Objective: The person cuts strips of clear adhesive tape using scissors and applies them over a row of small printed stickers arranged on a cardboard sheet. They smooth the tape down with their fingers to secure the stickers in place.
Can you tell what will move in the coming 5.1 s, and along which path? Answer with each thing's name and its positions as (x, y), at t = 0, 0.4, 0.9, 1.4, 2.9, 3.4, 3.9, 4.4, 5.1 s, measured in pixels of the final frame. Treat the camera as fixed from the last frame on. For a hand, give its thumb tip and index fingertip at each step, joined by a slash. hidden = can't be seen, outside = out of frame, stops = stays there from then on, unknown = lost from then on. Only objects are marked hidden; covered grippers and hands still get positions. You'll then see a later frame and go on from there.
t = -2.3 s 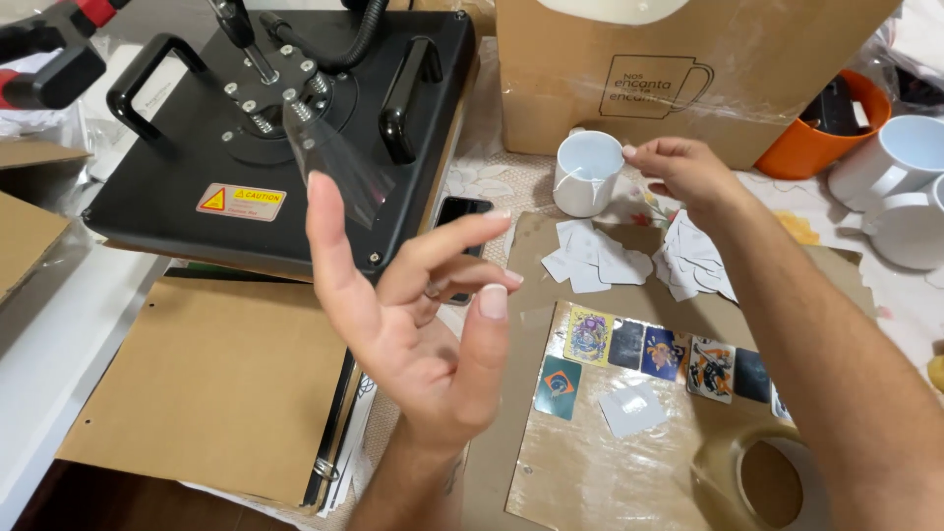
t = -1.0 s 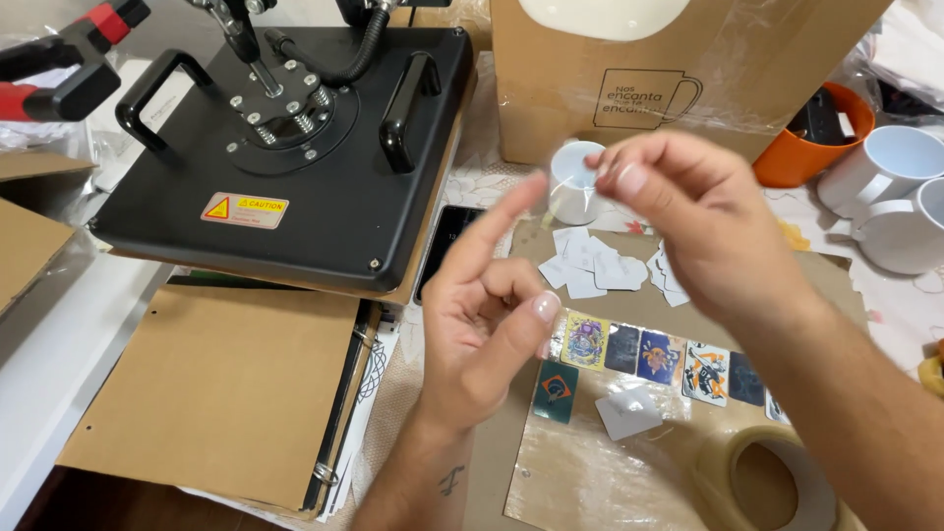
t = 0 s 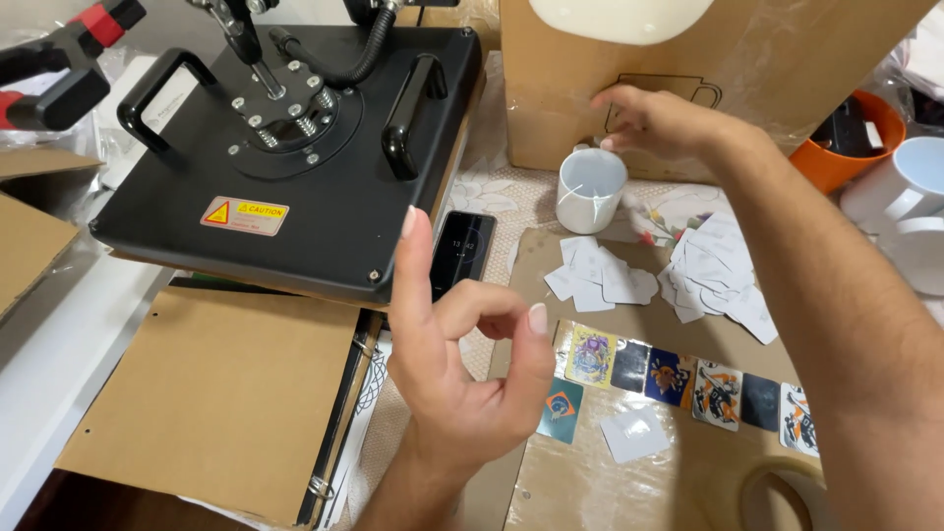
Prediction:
roll of clear packing tape: (786, 499) (786, 499) (786, 499) (786, 499) outside outside outside outside outside
strip of clear tape: (602, 159) (571, 183) (572, 186) (569, 186) hidden hidden hidden hidden hidden
left hand: (536, 310)/(412, 224) (545, 259)/(503, 176) (508, 268)/(451, 183) (501, 270)/(440, 182) outside (763, 529)/(761, 522) (827, 456)/(816, 458) (866, 508)/(869, 524) (883, 426)/(903, 461)
right hand: (608, 145)/(595, 109) (581, 148)/(581, 111) (562, 162)/(559, 127) (561, 164)/(561, 131) outside outside outside/(758, 501) outside/(769, 502) (933, 522)/outside

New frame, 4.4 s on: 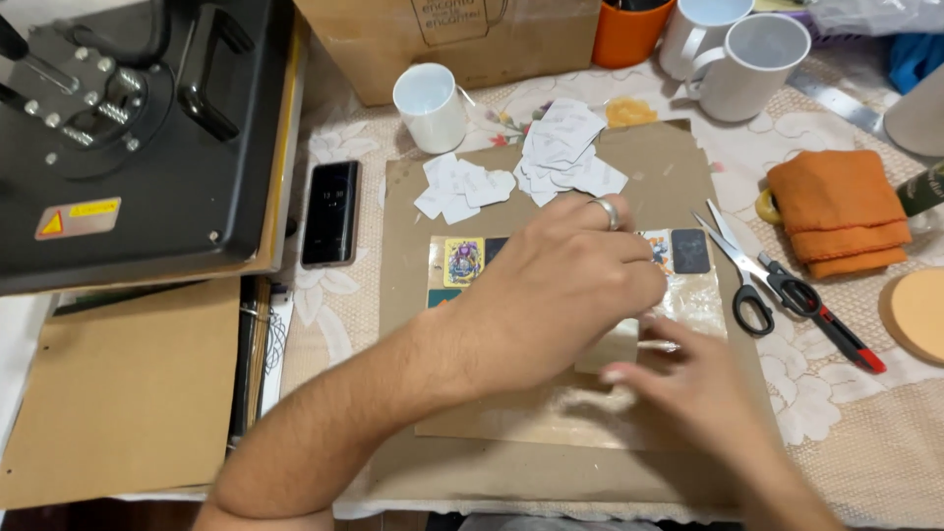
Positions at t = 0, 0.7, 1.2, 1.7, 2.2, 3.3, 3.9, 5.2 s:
roll of clear packing tape: (608, 344) (570, 363) (569, 354) (584, 338) (588, 329) (592, 323) (589, 328) (598, 321)
black-handled scissors: (749, 267) (740, 279) (848, 297) (775, 280) (773, 268) (831, 257) (749, 271) (768, 282)
left hand: (618, 293)/(617, 303) (630, 225)/(639, 246) (622, 222)/(653, 235) (639, 206)/(672, 217) (631, 199)/(675, 210) (644, 229)/(702, 123) (650, 230)/(707, 124) (634, 248)/(659, 120)
right hand: (606, 371)/(624, 334) (754, 309)/(768, 278) (825, 368)/(822, 287) (756, 339)/(760, 279) (765, 331)/(755, 273) (844, 345)/(862, 243) (742, 333)/(749, 277) (750, 313)/(789, 277)

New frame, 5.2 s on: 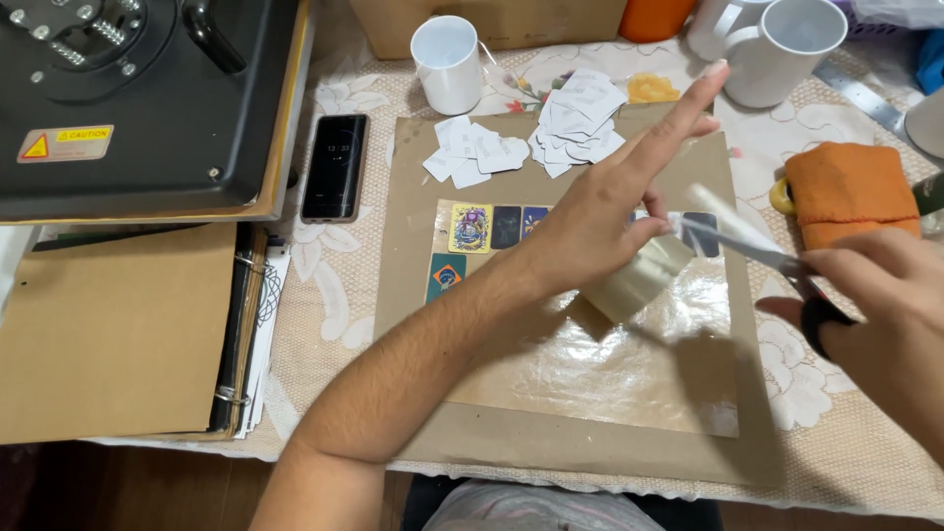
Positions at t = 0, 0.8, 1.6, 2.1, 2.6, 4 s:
roll of clear packing tape: (637, 277) (647, 274) (629, 271) (628, 267) (630, 261) (720, 118)
black-handled scissors: (789, 265) (758, 287) stops
strip of clear tape: (705, 91) (681, 110) (662, 106) (660, 106) (616, 23) hidden
left hand: (657, 221)/(710, 81) (650, 232)/(668, 80) (636, 223)/(639, 79) (634, 223)/(636, 77) (628, 197)/(607, 54) (601, 279)/(637, 203)
right hand: (764, 297)/(808, 264) (697, 258)/(730, 257) (700, 230)/(707, 238) (712, 226)/(693, 225) (639, 292)/(621, 271) (712, 261)/(741, 232)

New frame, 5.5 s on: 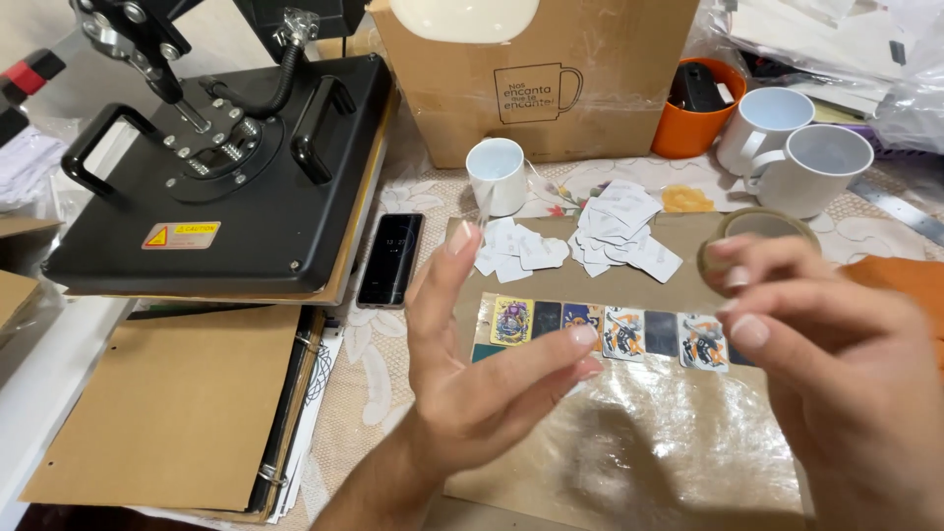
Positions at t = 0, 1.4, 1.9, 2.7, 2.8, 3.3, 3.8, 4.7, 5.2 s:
strip of clear tape: (484, 202) hidden hidden hidden hidden hidden (497, 170) hidden hidden
small piece of clear tape: hidden (613, 329) (598, 324) (597, 319) (597, 316) (592, 315) (603, 309) (606, 313) (614, 311)
left hand: (590, 353)/(583, 334) (581, 320)/(576, 292) (572, 324)/(565, 324) (584, 328)/(570, 330) (584, 327)/(570, 328) (572, 315)/(569, 317) (559, 307)/(549, 226) (588, 318)/(589, 293) (586, 314)/(587, 295)
right hand: (729, 328)/(734, 313) (640, 365)/(661, 317) (638, 330)/(645, 330) (624, 331)/(621, 319) (624, 324)/(624, 309) (596, 334)/(609, 310) (651, 317)/(638, 307) (649, 320)/(644, 318) (685, 309)/(683, 228)

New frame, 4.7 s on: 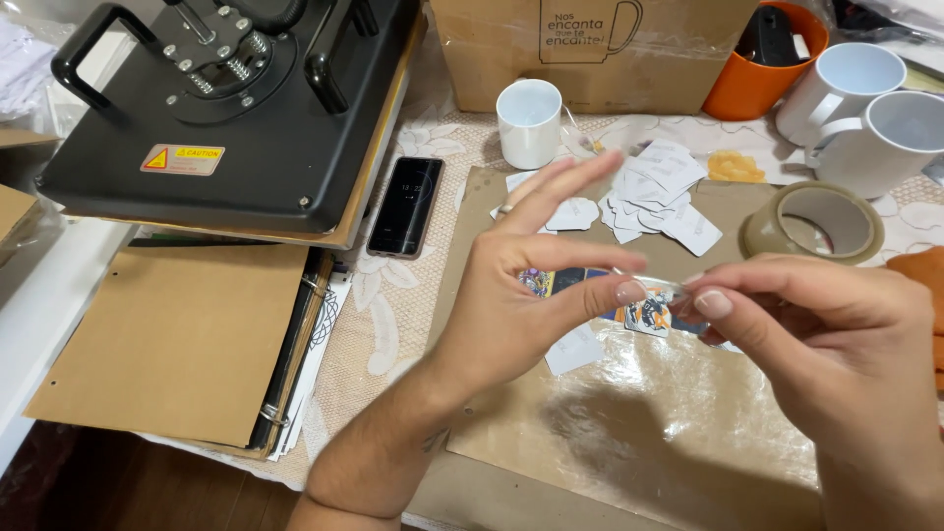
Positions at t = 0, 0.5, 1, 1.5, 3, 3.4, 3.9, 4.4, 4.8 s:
black-handled scissors: hidden hidden (835, 399) (819, 512) (648, 417) (658, 412) (802, 434) stops
green and purple printed sticker with white back: (572, 350) (572, 350) (572, 350) (572, 350) (572, 350) (572, 350) (572, 350) (576, 356) (584, 369)
small piece of clear tape: (655, 283) (660, 281) (597, 299) hidden (612, 345) (581, 333) hidden hidden hidden
left hand: (639, 287)/(642, 258) (635, 282)/(640, 260) (582, 313)/(593, 286) (627, 365)/(635, 348) (607, 347)/(562, 353) (576, 338)/(480, 276) (508, 345)/(430, 275) (488, 345)/(410, 270) (519, 407)/(534, 382)
right hand: (702, 295)/(694, 292) (738, 286)/(749, 195) (835, 452)/(846, 415) (745, 522)/(781, 466) (637, 427)/(657, 418) (647, 427)/(657, 425) (648, 441)/(625, 413) (588, 368)/(557, 341) (592, 346)/(571, 378)

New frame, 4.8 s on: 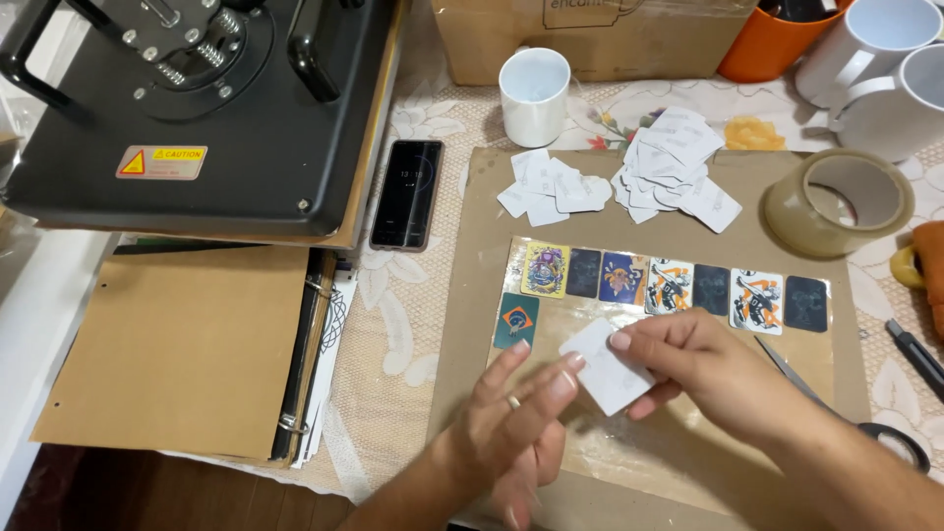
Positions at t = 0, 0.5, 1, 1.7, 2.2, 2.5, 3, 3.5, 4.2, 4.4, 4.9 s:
green and purple printed sticker with white back: (608, 366) (619, 358) (619, 349) (600, 341) (589, 285) (562, 332) stops
left hand: (542, 409)/(559, 387) (595, 400)/(624, 411) (559, 423)/(606, 420) (557, 340)/(411, 252) (526, 323)/(393, 269) (547, 359)/(481, 256) (540, 340)/(511, 266) (539, 341)/(520, 270) (537, 342)/(528, 271) (535, 332)/(486, 258) (573, 349)/(526, 260)
right hand: (613, 340)/(592, 373) (626, 341)/(597, 372) (621, 362)/(587, 357) (670, 308)/(628, 313) (612, 268)/(605, 257) (581, 319)/(585, 278) (569, 316)/(587, 276) (573, 315)/(585, 274) (563, 306)/(585, 282) (704, 298)/(706, 272) (879, 431)/(855, 389)

